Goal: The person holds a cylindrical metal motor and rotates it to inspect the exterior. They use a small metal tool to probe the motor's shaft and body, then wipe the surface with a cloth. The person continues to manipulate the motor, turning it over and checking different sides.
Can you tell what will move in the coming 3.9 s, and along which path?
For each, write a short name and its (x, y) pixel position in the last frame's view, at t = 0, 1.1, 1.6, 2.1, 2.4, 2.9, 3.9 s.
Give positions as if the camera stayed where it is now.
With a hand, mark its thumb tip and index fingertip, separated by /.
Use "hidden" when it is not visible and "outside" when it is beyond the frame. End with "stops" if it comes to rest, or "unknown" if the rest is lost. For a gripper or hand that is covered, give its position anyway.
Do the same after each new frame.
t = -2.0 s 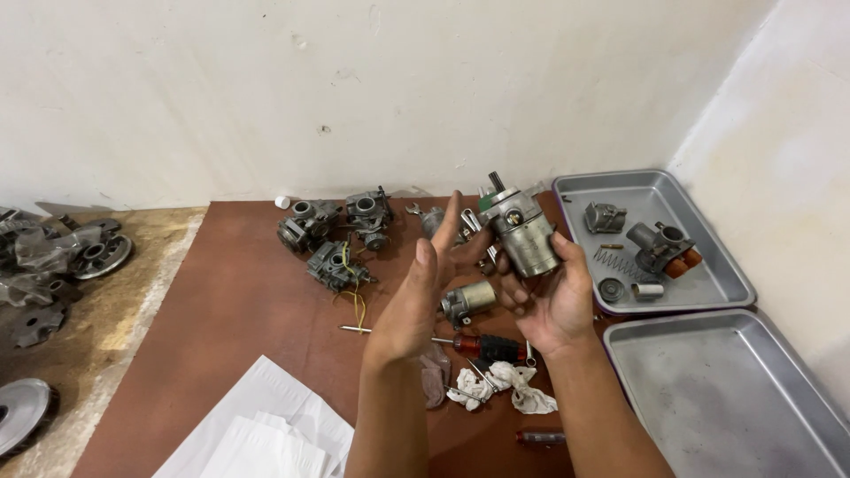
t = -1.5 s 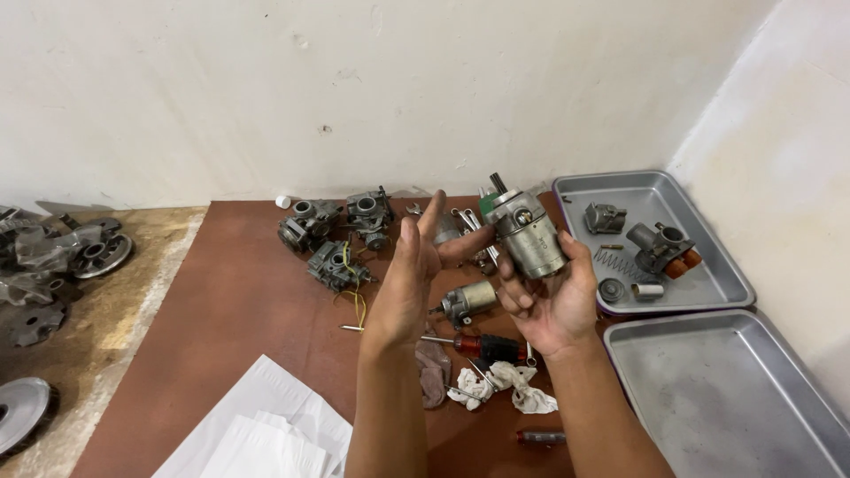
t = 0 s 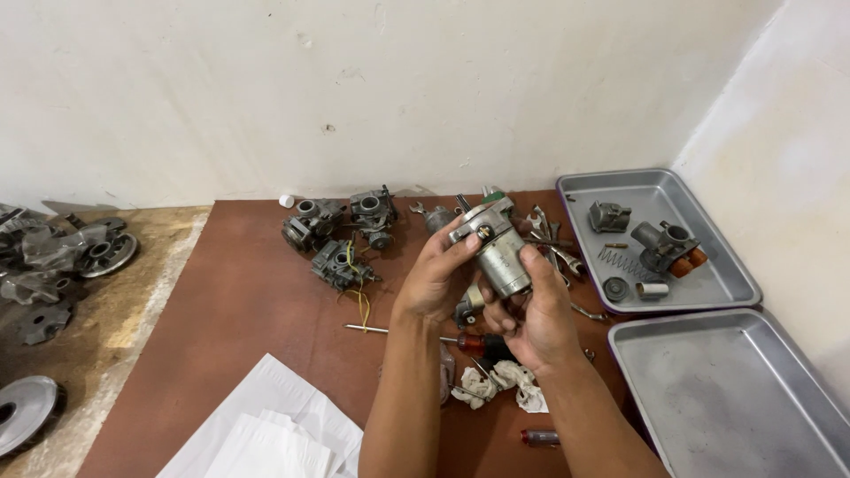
left hand: (479, 241)/(490, 208) (426, 203)/(504, 213) (423, 222)/(497, 187) (487, 228)/(489, 204) (490, 224)/(496, 223) (451, 208)/(484, 207) (451, 205)/(485, 203)
right hand: (531, 245)/(498, 267) (549, 245)/(491, 266) (523, 266)/(493, 238) (513, 259)/(494, 240) (506, 264)/(494, 239) (504, 268)/(493, 239) (490, 266)/(496, 252)

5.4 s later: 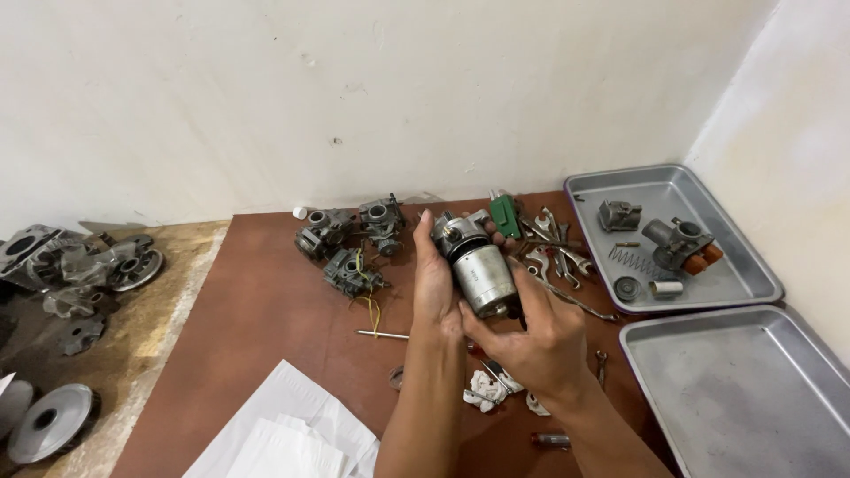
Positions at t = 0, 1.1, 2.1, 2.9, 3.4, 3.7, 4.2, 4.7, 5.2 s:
large silver cylindrical starter motor: (477, 268) (478, 269) (472, 272) (469, 279) (464, 286) (467, 277) stops
left hand: (424, 212)/(474, 216) (430, 215)/(486, 227) (411, 223)/(456, 217) (413, 247)/(462, 226) (422, 274)/(458, 244) (428, 264)/(457, 228) (434, 252)/(464, 217) stops
right hand: (474, 303)/(511, 261) (472, 309)/(517, 272) (466, 313)/(506, 288) (466, 323)/(483, 286) (475, 329)/(469, 282) (470, 320)/(479, 271) (463, 309)/(485, 260) (468, 316)/(476, 284) (461, 314)/(477, 263)

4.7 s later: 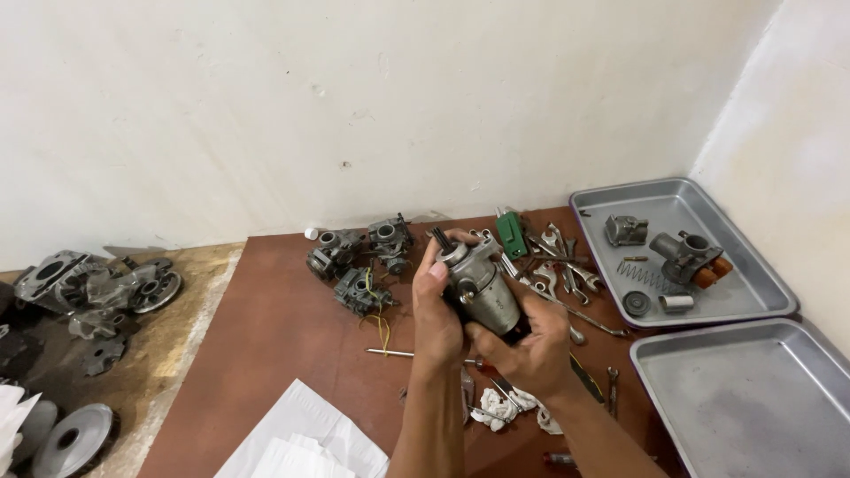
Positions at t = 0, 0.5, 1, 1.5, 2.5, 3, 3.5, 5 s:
large silver cylindrical starter motor: (482, 288) (478, 291) (482, 293) (481, 299) (489, 286) (473, 291) (484, 299) (474, 312)
left hand: (444, 269)/(477, 241) (442, 271)/(471, 240) (451, 275)/(485, 249) (456, 278)/(495, 253) (460, 281)/(462, 220) (421, 249)/(466, 242) (453, 273)/(476, 254) (430, 297)/(453, 275)
right hand: (474, 332)/(482, 301) (467, 330)/(483, 280) (470, 330)/(476, 304) (458, 327)/(479, 306) (478, 304)/(512, 272) (474, 310)/(500, 279) (468, 324)/(503, 291) (474, 346)/(476, 314)

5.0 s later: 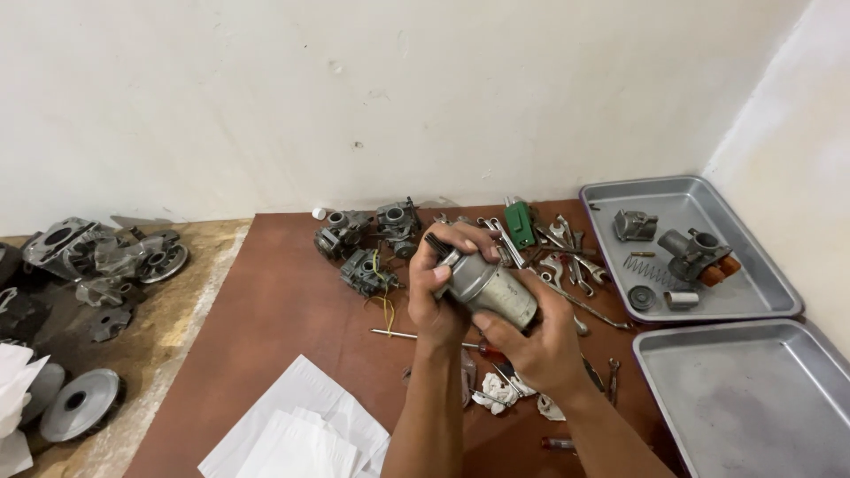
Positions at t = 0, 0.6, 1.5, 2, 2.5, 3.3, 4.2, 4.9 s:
large silver cylindrical starter motor: (487, 289) (488, 291) (492, 304) (488, 294) (478, 288) (486, 294) (490, 298) (473, 274)
left hand: (446, 273)/(469, 252) (455, 269)/(472, 248) (455, 296)/(477, 277) (450, 287)/(462, 188) (465, 238)/(451, 198) (440, 236)/(444, 242) (442, 252)/(442, 258) (420, 219)/(435, 221)
right hand: (486, 323)/(488, 292) (472, 321)/(506, 271) (508, 318)/(484, 303) (500, 319)/(483, 309) (465, 304)/(503, 265) (464, 313)/(491, 278) (489, 326)/(482, 293) (552, 254)/(485, 276)

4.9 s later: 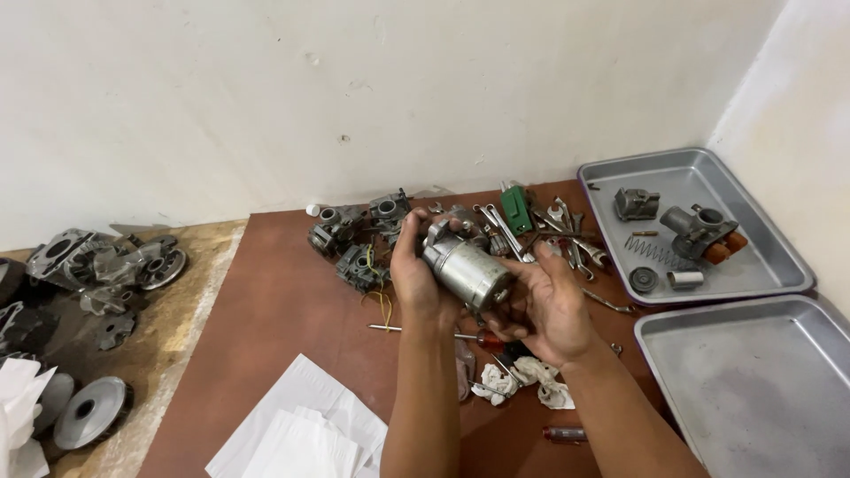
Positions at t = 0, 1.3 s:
left hand: (408, 215)/(424, 216) (441, 219)/(452, 217)
right hand: (545, 244)/(478, 269) (520, 270)/(474, 250)

